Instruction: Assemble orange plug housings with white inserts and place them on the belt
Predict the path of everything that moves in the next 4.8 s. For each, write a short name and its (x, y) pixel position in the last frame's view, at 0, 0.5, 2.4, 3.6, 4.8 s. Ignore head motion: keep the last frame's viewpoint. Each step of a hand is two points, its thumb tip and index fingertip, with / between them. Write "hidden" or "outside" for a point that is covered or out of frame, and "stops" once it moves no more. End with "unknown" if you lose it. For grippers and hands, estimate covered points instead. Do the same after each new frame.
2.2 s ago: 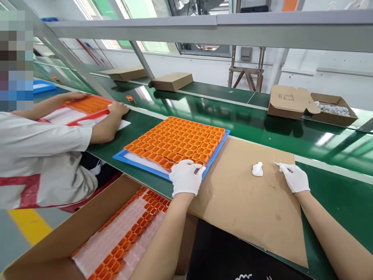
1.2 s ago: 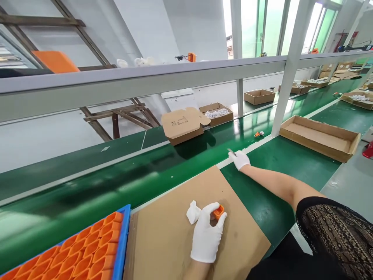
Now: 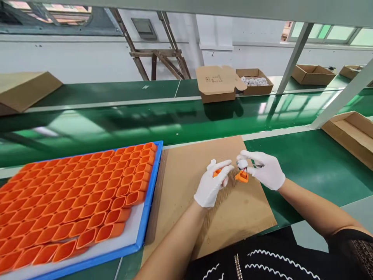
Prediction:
orange plug housing: (217, 173) (227, 174) (230, 164) (235, 168) (246, 174)
white insert with orange plug cap: (242, 170) (238, 169) hidden (243, 167) (257, 171)
metal tweezers: (257, 166) (246, 176) hidden (247, 192) (254, 167)
left hand: (231, 167)/(231, 166) (237, 167)/(233, 183) (234, 175)/(229, 166) (236, 180)/(235, 170) (243, 186)/(242, 174)
right hand: (244, 169)/(239, 154) (234, 180)/(231, 163) unknown

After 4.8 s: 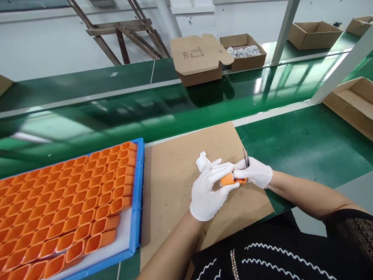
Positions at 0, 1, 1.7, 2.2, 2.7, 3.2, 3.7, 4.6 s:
orange plug housing: (227, 180) (222, 141) (208, 113) (65, 135) stops
white insert with orange plug cap: (240, 177) (231, 144) (212, 108) (74, 130) stops
metal tweezers: (246, 159) (243, 126) (215, 100) (213, 155) (211, 168) (230, 147) (227, 143) (224, 144)
left hand: (235, 180)/(232, 168) (231, 166)/(223, 154) (200, 154)/(203, 167) (205, 157)/(199, 148) (203, 161)/(198, 153) (163, 150)/(171, 148) (207, 162)/(206, 154) (198, 160)/(202, 155)
right hand: (231, 177)/(231, 177) (229, 136)/(232, 134) (207, 108)/(214, 107) (189, 181)/(205, 176) (195, 192)/(200, 183) (223, 132)/(211, 142) (214, 143)/(216, 141) (215, 146)/(215, 148)

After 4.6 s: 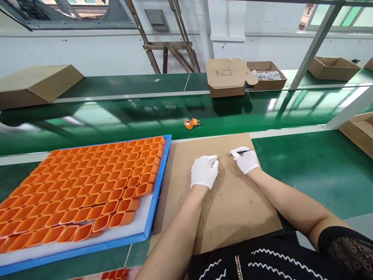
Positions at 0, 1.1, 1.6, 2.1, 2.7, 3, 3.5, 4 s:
orange plug housing: hidden (121, 222) (155, 182) (242, 165) (232, 173) stops
left hand: (215, 164)/(218, 160) (131, 214)/(121, 216) (158, 189)/(160, 191) (242, 168)/(239, 163) (239, 168)/(237, 163) (240, 170)/(238, 168) (240, 172)/(238, 170) (241, 171)/(239, 172)
right hand: (232, 153)/(232, 155) (231, 152)/(231, 151) (227, 149)/(228, 152) (231, 149)/(234, 154) (228, 149)/(229, 153) (228, 147)/(228, 152) (228, 150)/(228, 155) (231, 151)/(228, 156)

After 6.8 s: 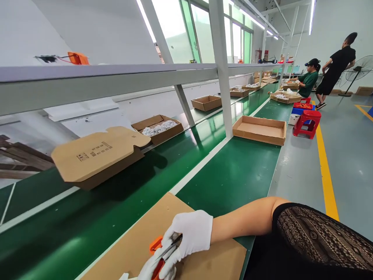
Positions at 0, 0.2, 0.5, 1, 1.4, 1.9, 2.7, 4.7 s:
orange plug housing: hidden (157, 279) outside (155, 279) outside (163, 277) (160, 279) (149, 261)
white insert with orange plug cap: (159, 244) (146, 253) (121, 267) (114, 269) (113, 266) (121, 275) outside (105, 267)
metal tweezers: (170, 249) (179, 237) (185, 227) (182, 242) (186, 243) (188, 237) (188, 229) (188, 223)
right hand: outside/(168, 256) (166, 272)/(167, 259) (166, 260)/(169, 251) (166, 265)/(156, 244) (166, 256)/(155, 247) (168, 259)/(157, 254) (167, 263)/(164, 250) (172, 232)/(162, 227)

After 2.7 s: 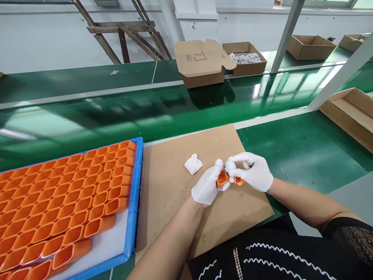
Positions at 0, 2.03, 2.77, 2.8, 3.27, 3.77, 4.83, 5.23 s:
orange plug housing: (222, 179) (219, 162) (220, 163) (220, 164) (220, 166) (223, 167) (222, 164) (224, 167)
white insert with orange plug cap: (234, 173) (241, 153) (236, 162) (235, 163) (231, 166) hidden (231, 164) (234, 160)
metal tweezers: (249, 165) (257, 162) (254, 174) (253, 176) (247, 184) hidden (246, 180) (253, 166)
left hand: (224, 159)/(230, 180) (229, 167)/(214, 151) (214, 155)/(223, 155) (215, 156)/(223, 156) (219, 159)/(225, 158) (223, 161)/(227, 159) (217, 157)/(221, 155) (231, 165)/(231, 157)
right hand: (229, 173)/(228, 163) (241, 157)/(238, 148) (236, 168)/(231, 155) (235, 168)/(230, 156) (234, 169)/(226, 161) unknown

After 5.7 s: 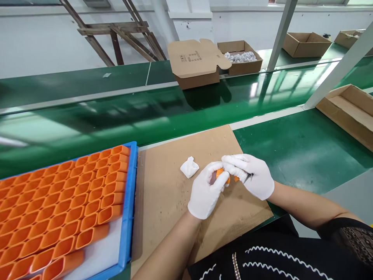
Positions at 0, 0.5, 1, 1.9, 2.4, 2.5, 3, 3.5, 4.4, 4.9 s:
orange plug housing: (222, 175) (222, 175) (221, 167) (216, 171) (217, 170) (217, 169) (218, 168) (224, 174) (223, 167) (222, 167)
white insert with orange plug cap: (233, 173) (232, 174) (236, 159) (227, 172) (228, 168) (228, 168) (229, 165) (234, 175) (228, 166) (226, 167)
metal tweezers: (249, 177) (246, 174) (256, 165) (251, 185) (245, 187) (244, 187) (238, 189) (246, 158) (235, 179) (231, 185)
left hand: (228, 171)/(228, 170) (230, 172)/(229, 170) (218, 164)/(225, 157) (211, 161)/(220, 162) unknown
right hand: (232, 170)/(221, 159) (231, 172)/(219, 161) (233, 164)/(232, 152) (228, 177)/(219, 168) unknown

